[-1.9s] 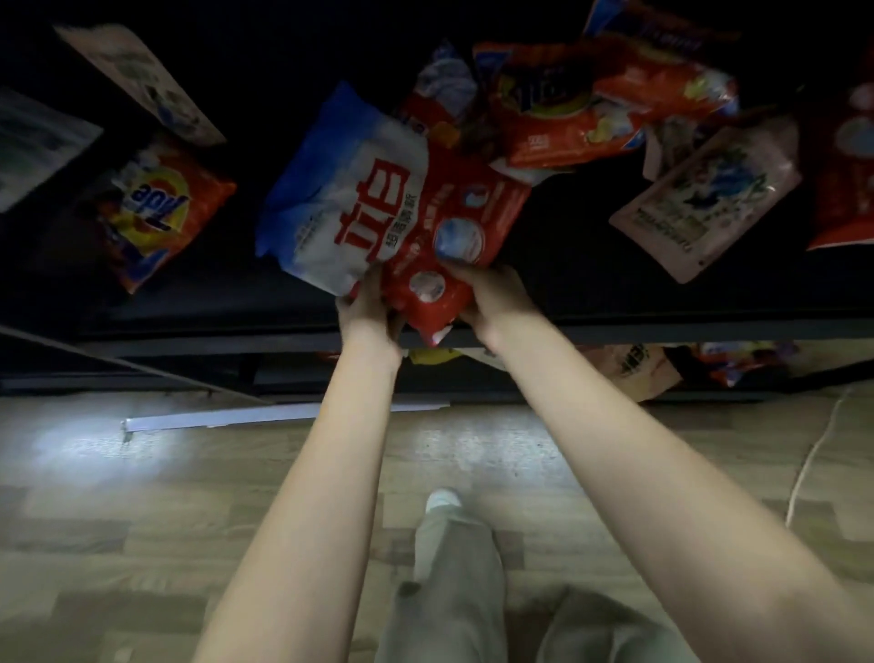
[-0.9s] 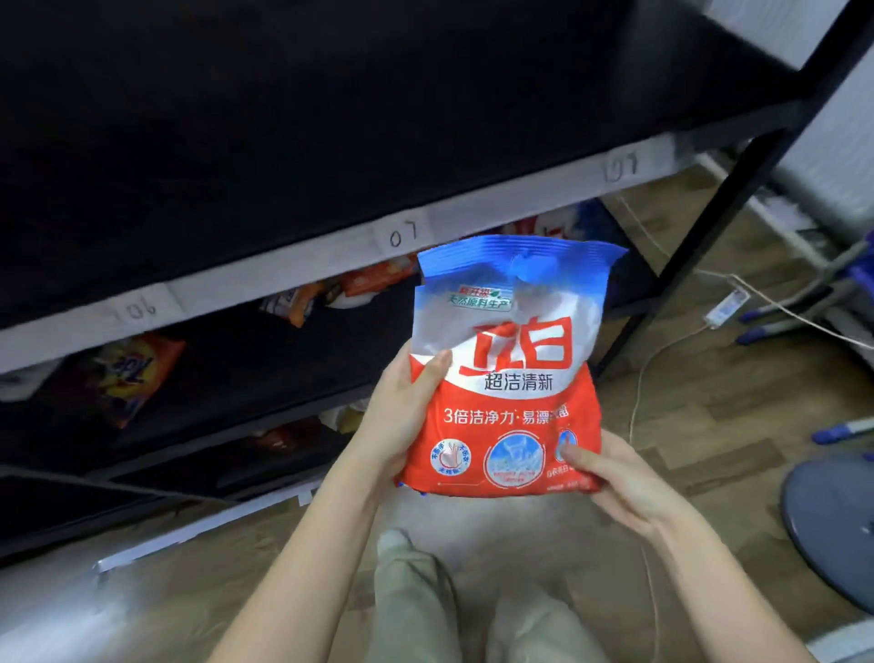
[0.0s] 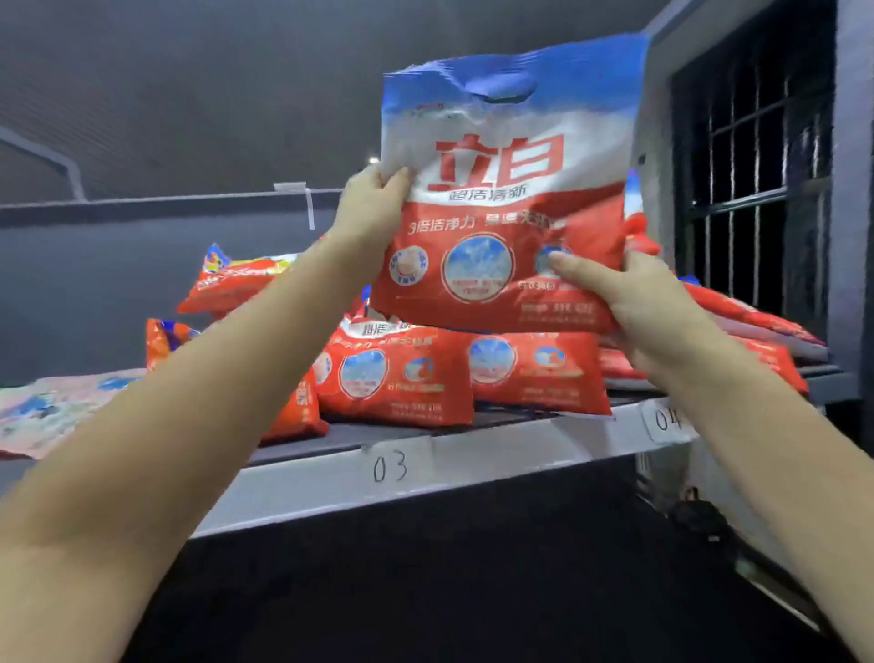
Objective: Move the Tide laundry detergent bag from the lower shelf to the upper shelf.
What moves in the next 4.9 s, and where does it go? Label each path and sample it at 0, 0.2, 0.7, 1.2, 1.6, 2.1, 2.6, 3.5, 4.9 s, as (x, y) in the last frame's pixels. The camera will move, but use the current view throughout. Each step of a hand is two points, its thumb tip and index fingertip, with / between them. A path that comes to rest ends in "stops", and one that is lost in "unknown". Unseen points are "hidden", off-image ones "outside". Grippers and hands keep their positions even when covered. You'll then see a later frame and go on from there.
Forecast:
red, white and blue Liby detergent bag: (503, 191) (436, 156) (441, 210) hidden hidden hidden hidden hidden hidden
red, white and blue Liby detergent bag: outside outside outside outside outside outside outside outside (416, 191)
left hand: (409, 172)/(423, 183) (373, 150)/(379, 165) (409, 246)/(410, 257) (556, 329)/(548, 312) outside outside outside outside (350, 162)/(343, 168)
right hand: (543, 264)/(542, 257) (449, 185)/(465, 194) (491, 176)/(488, 183) (634, 314)/(621, 297) outside outside outside outside (476, 161)/(477, 169)

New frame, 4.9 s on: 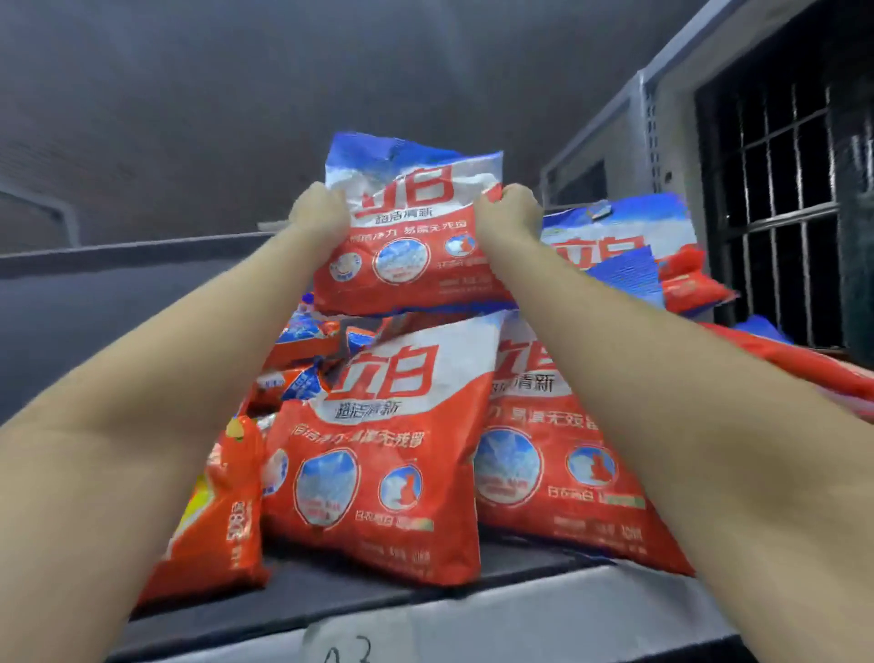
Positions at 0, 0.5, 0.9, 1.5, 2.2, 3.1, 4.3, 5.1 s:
red, white and blue Liby detergent bag: (412, 230) (426, 271) (415, 274) stops
left hand: (333, 200)/(328, 207) (363, 254)/(351, 263) (489, 364)/(470, 339) outside outside outside unknown
right hand: (483, 193)/(485, 202) (495, 213)/(503, 226) (568, 336)/(560, 304) outside outside outside outside outside/(24, 449)

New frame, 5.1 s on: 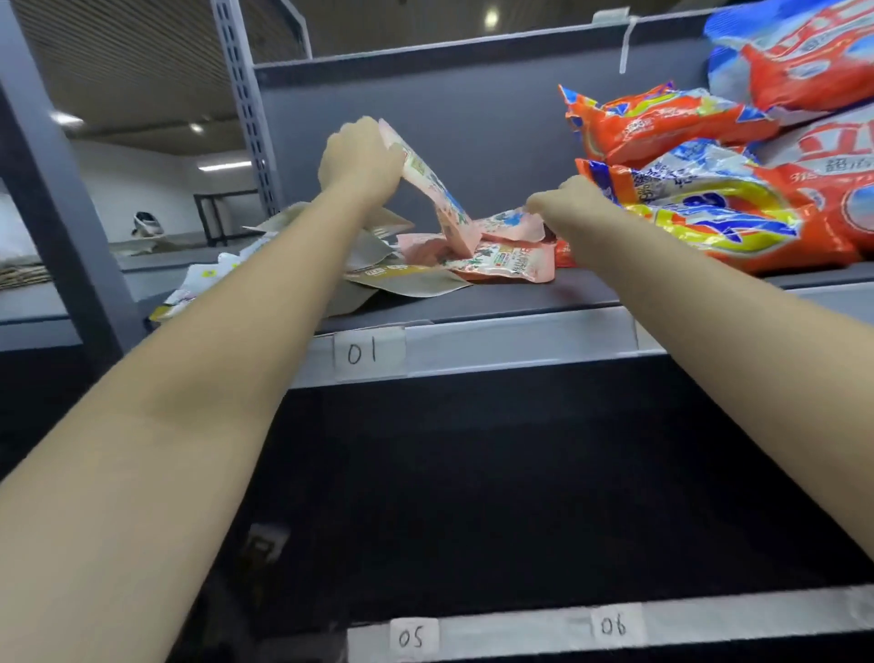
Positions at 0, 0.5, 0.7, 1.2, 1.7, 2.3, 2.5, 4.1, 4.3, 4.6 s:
pink floral pouch: (430, 189) (425, 232) stops
orange Tide detergent bag: (565, 603) (565, 603) (565, 603) (565, 603) (565, 603) (564, 591) (557, 610) outside outside outside
left hand: (384, 140)/(370, 140) (407, 291)/(422, 263) (429, 491)/(444, 453) outside (539, 659)/(540, 645) (556, 577)/(534, 576) (554, 601)/(539, 604) outside outside unknown
right hand: (528, 206)/(538, 205) (492, 320)/(501, 270) (490, 477)/(491, 412) outside outside/(584, 656) (561, 604)/(574, 600) (557, 619)/(568, 613) outside outside (819, 4)/outside

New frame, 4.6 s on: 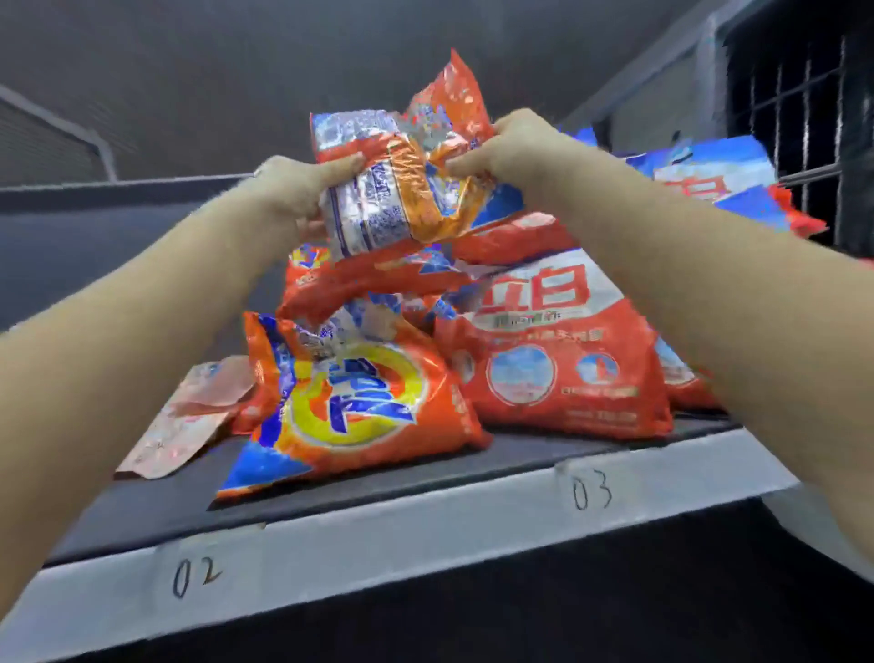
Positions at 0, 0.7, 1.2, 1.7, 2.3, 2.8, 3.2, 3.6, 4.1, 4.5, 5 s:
orange Tide detergent bag: (410, 171) (365, 234) stops
orange Tide detergent bag: outside outside outside outside outside outside outside outside outside outside (302, 203)
right hand: (439, 173)/(453, 162) (415, 177)/(413, 188) (564, 335)/(535, 321) outside outside outside outside outside unknown

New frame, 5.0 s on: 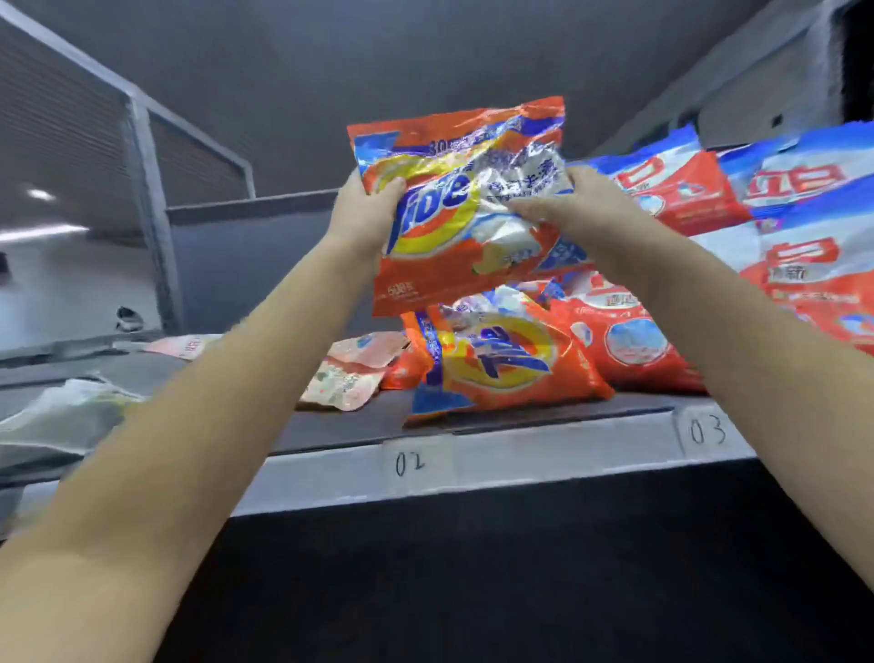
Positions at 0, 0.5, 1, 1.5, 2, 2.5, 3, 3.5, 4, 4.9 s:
orange Tide detergent bag: (464, 205) (520, 220) (496, 224) stops
orange Tide detergent bag: outside outside outside outside outside outside outside outside outside (532, 268)
left hand: (402, 184)/(400, 168) (472, 175)/(462, 164) (572, 225)/(572, 228) outside outside outside outside outside outside (455, 215)/(455, 230)
right hand: (500, 204)/(518, 196) (571, 179)/(587, 179) (613, 244)/(613, 230) outside outside outside outside outside unknown

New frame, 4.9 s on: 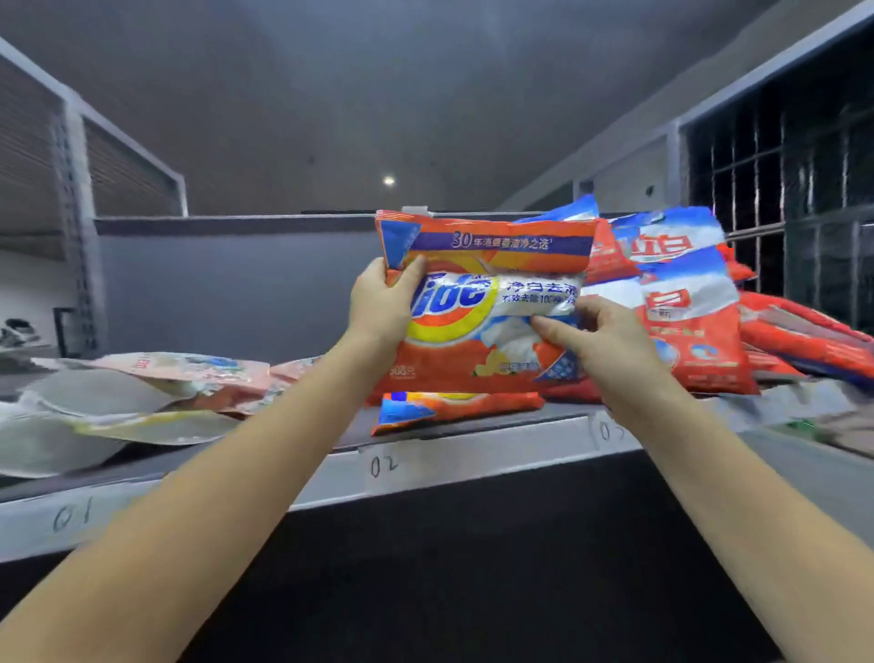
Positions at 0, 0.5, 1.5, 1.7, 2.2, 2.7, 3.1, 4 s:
orange Tide detergent bag: (485, 303) (352, 278) (354, 326) (354, 326) hidden hidden hidden hidden
orange Tide detergent bag: (674, 653) (674, 653) (674, 653) (674, 653) (674, 653) (674, 653) (674, 635) outside
left hand: (422, 257)/(422, 269) (320, 245)/(318, 253) (425, 407)/(425, 389) (562, 615)/(559, 585) outside outside (662, 655)/(626, 656) outside
right hand: (530, 325)/(534, 316) (355, 283)/(369, 297) (514, 405)/(505, 388) (649, 562)/(625, 532) outside outside outside/(713, 661) outside

